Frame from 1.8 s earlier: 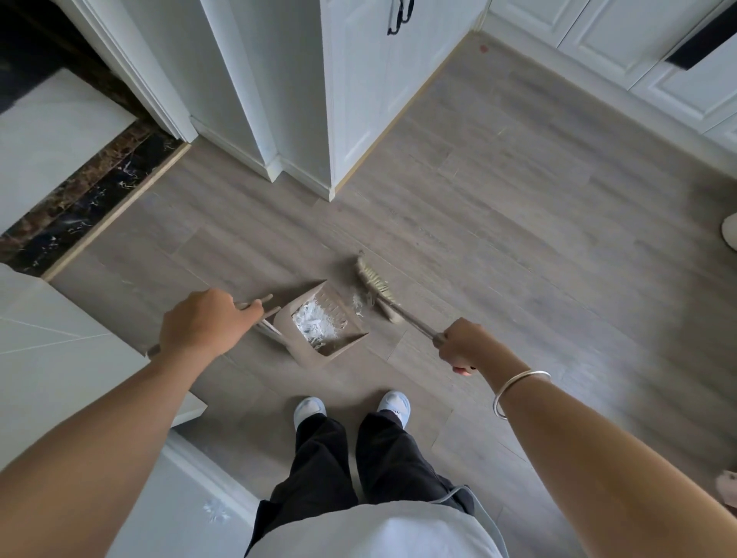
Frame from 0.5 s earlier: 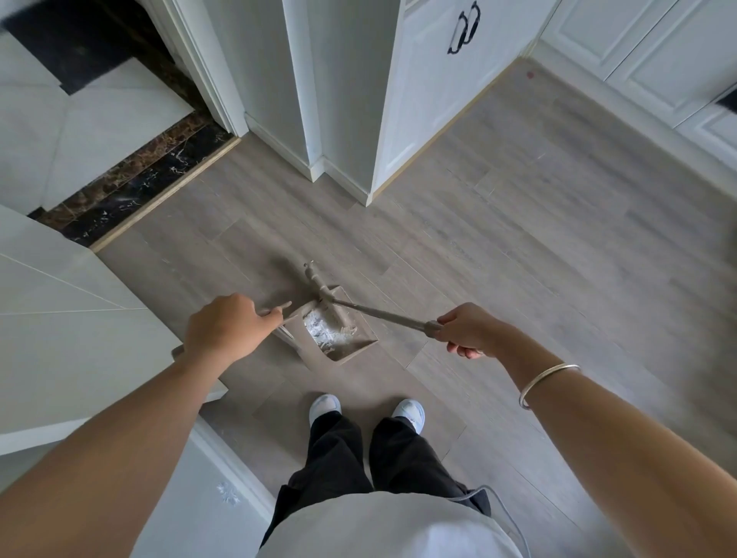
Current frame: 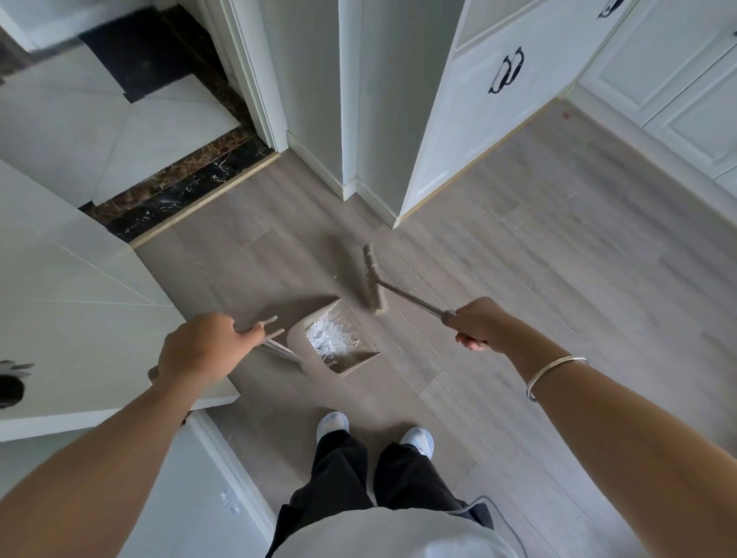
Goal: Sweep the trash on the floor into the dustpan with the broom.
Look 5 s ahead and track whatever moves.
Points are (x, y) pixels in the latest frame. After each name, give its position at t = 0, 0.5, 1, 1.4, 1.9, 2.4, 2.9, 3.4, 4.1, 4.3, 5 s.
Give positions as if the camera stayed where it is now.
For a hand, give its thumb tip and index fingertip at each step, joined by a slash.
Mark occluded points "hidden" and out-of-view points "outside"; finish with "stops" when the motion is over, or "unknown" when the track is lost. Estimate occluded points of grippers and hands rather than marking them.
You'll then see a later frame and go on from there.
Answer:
beige broom with metal handle: (394, 290) (349, 270) (353, 296) (412, 351) (459, 341) (435, 363) (443, 325) (393, 344) (406, 337) (373, 334) (447, 315)
beige long-handled dustpan: (326, 339) (250, 309) (245, 309) (286, 319) (331, 350) (363, 358) (363, 356) (355, 356) (331, 346) (329, 348) (351, 322)
left hand: (259, 321)/(230, 347) (183, 307)/(151, 341) (184, 292)/(149, 320) (238, 287)/(205, 306) (292, 305)/(255, 316) (327, 322)/(293, 338) (320, 315)/(284, 332) (313, 319)/(281, 338) (277, 320)/(242, 342) (275, 316)/(242, 338) (307, 276)/(271, 296)
right hand: (446, 317)/(453, 332) (377, 301)/(375, 309) (398, 339)/(401, 341) (485, 395)/(498, 407) (537, 393)/(552, 423) (481, 404)/(498, 435) (505, 368)/(517, 382) (463, 382)/(472, 399) (456, 382)/(464, 391) (438, 366)/(446, 382) (503, 351)/(523, 375)

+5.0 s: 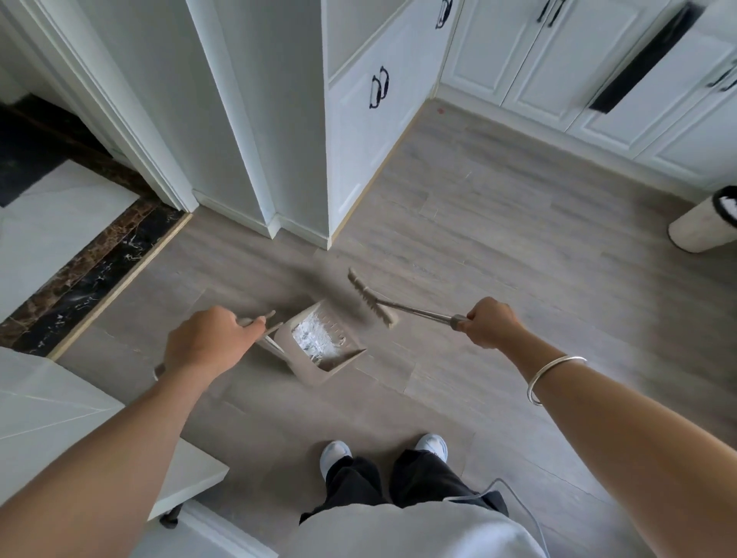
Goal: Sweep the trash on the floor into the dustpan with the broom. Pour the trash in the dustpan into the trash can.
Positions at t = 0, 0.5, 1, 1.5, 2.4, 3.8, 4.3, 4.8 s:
beige broom with metal handle: (396, 306) (462, 298) (617, 280) (732, 237) outside outside outside outside
beige long-handled dustpan: (314, 342) (411, 295) (573, 264) (706, 205) outside outside outside outside
left hand: (259, 315)/(231, 345) (381, 259)/(348, 276) (565, 210)/(526, 219) (700, 167)/(668, 165) outside outside outside outside
right hand: (451, 318)/(473, 332) (524, 326)/(541, 352) (694, 313)/(701, 338) outside outside outside outside outside

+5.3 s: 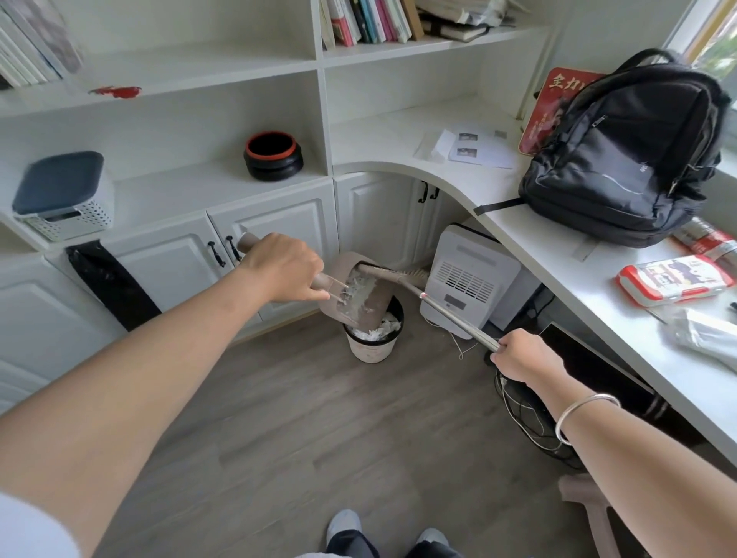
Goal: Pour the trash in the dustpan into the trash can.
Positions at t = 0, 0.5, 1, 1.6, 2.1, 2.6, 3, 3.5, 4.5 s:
beige broom with metal handle: (428, 299) (422, 299) (411, 302) (421, 314) (427, 300) (412, 321) (418, 344) (423, 314) (411, 325)
left hand: (337, 285)/(298, 275) (312, 288)/(282, 289) (320, 271)/(297, 274) (319, 271)/(293, 270) (324, 270)/(295, 271) (308, 288)/(282, 283) (309, 289)/(284, 286) (312, 290)/(289, 285) (309, 284)/(286, 277)
right hand: (498, 354)/(501, 353) (493, 356)/(497, 357) (474, 359)/(474, 355) (498, 371)/(492, 365) (503, 365)/(497, 362) (489, 378)/(487, 371) (504, 395)/(502, 392) (502, 384)/(495, 387) (494, 384)/(489, 377)

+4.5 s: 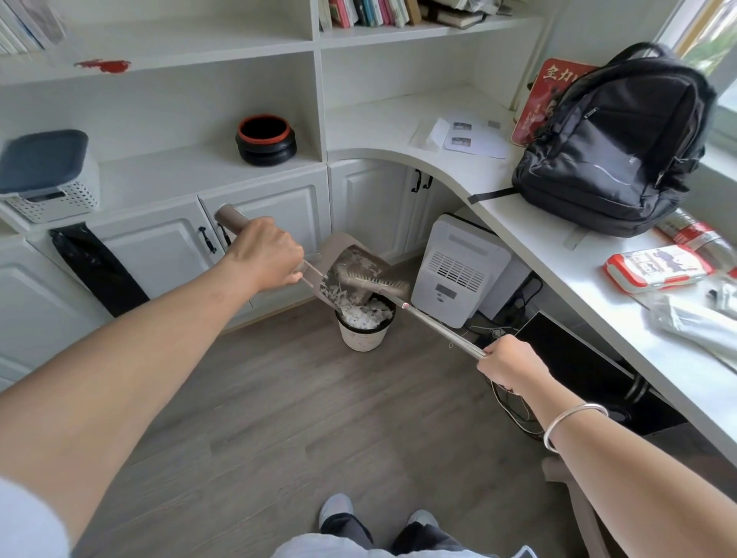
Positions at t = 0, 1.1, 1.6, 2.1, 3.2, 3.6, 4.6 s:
beige broom with metal handle: (409, 308) (418, 310) (426, 296) (418, 327) (418, 333) (410, 316) (413, 318)
beige long-handled dustpan: (343, 272) (349, 269) (348, 269) (349, 270) (349, 264) (355, 267) (341, 253)
left hand: (310, 266)/(286, 259) (317, 264)/(292, 258) (310, 262)/(283, 255) (312, 258)/(286, 251) (312, 252)/(281, 248) (320, 258)/(291, 253) (305, 251)/(278, 245)
right hand: (490, 365)/(484, 358) (509, 369)/(499, 372) (502, 360)/(498, 365) (503, 376)/(504, 380) (509, 388)/(504, 392) (502, 366)/(499, 370) (500, 359)/(504, 362)

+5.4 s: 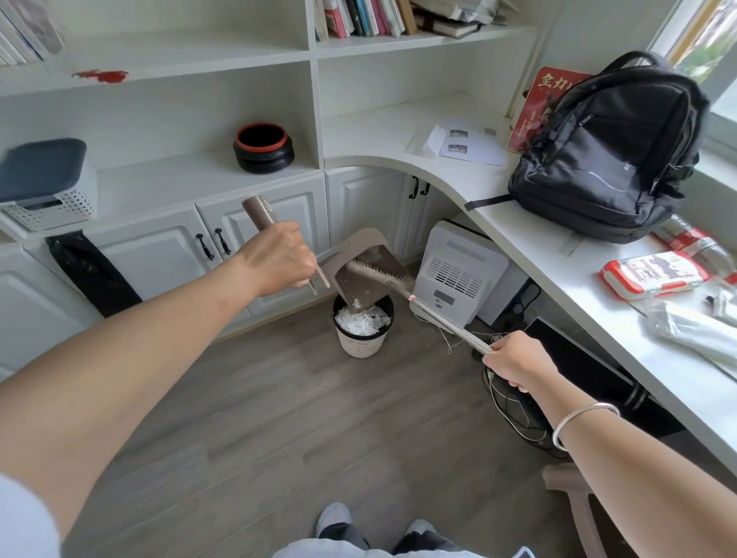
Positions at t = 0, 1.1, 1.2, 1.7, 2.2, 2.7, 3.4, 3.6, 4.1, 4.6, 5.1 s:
beige broom with metal handle: (416, 300) (405, 303) (406, 301) (413, 329) (400, 307) (409, 308) (398, 302) (396, 300) (417, 324) (422, 327) (439, 330)
beige long-handled dustpan: (358, 268) (341, 274) (340, 272) (335, 267) (336, 277) (335, 277) (336, 273) (338, 272) (335, 267) (349, 267) (347, 265)
left hand: (277, 271)/(266, 271) (268, 273)/(251, 273) (270, 272)/(249, 271) (293, 269)/(266, 263) (296, 272)/(269, 265) (297, 271)/(271, 267) (295, 267)/(269, 259) (292, 269)/(262, 260) (295, 270)/(266, 262) (313, 261)/(282, 256) (312, 250)/(283, 240)
right hand: (492, 358)/(489, 361) (488, 362)/(481, 366) (482, 360)/(478, 361) (502, 378)/(499, 376) (481, 366)/(475, 363) (494, 367)/(488, 366) (480, 363)/(471, 363) (475, 361)/(467, 349) (510, 376)/(499, 371) (509, 370)/(509, 369) (530, 371)/(528, 371)

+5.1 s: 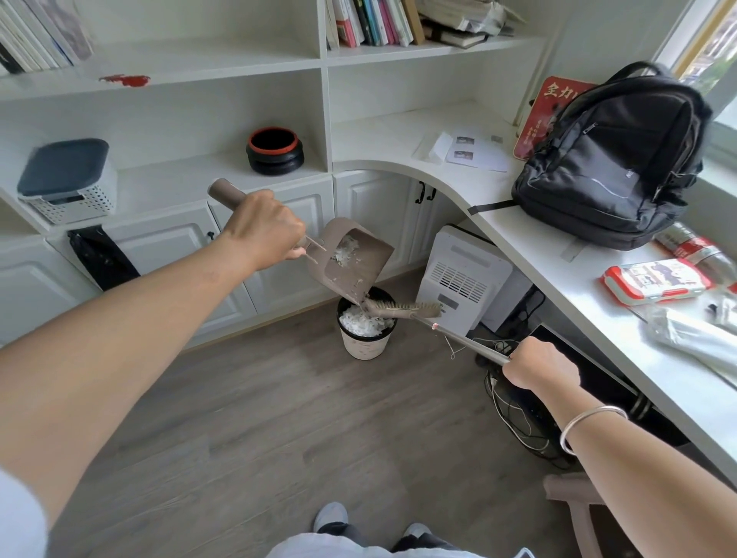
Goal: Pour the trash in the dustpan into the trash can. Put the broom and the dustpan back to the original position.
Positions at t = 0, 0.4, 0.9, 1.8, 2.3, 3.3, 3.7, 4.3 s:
beige broom with metal handle: (435, 327) (434, 317) (402, 321) (235, 357) (168, 310) (171, 246) (166, 263) (155, 275)
beige long-handled dustpan: (347, 259) (339, 276) (335, 313) (154, 379) (142, 334) (168, 270) (163, 280) (146, 294)
left hand: (314, 243)/(286, 233) (304, 245)/(271, 236) (272, 260)/(232, 269) (99, 324)/(65, 344) (132, 287)/(99, 305) (161, 243)/(151, 249) (148, 265)/(139, 265) (122, 268)/(127, 258)
right hand: (523, 368)/(522, 368) (525, 364)/(527, 371) (483, 348)/(486, 347) (288, 356)/(282, 355) (179, 295)/(176, 293) (154, 238)/(165, 238) (172, 248)/(163, 255) (165, 247)/(157, 250)

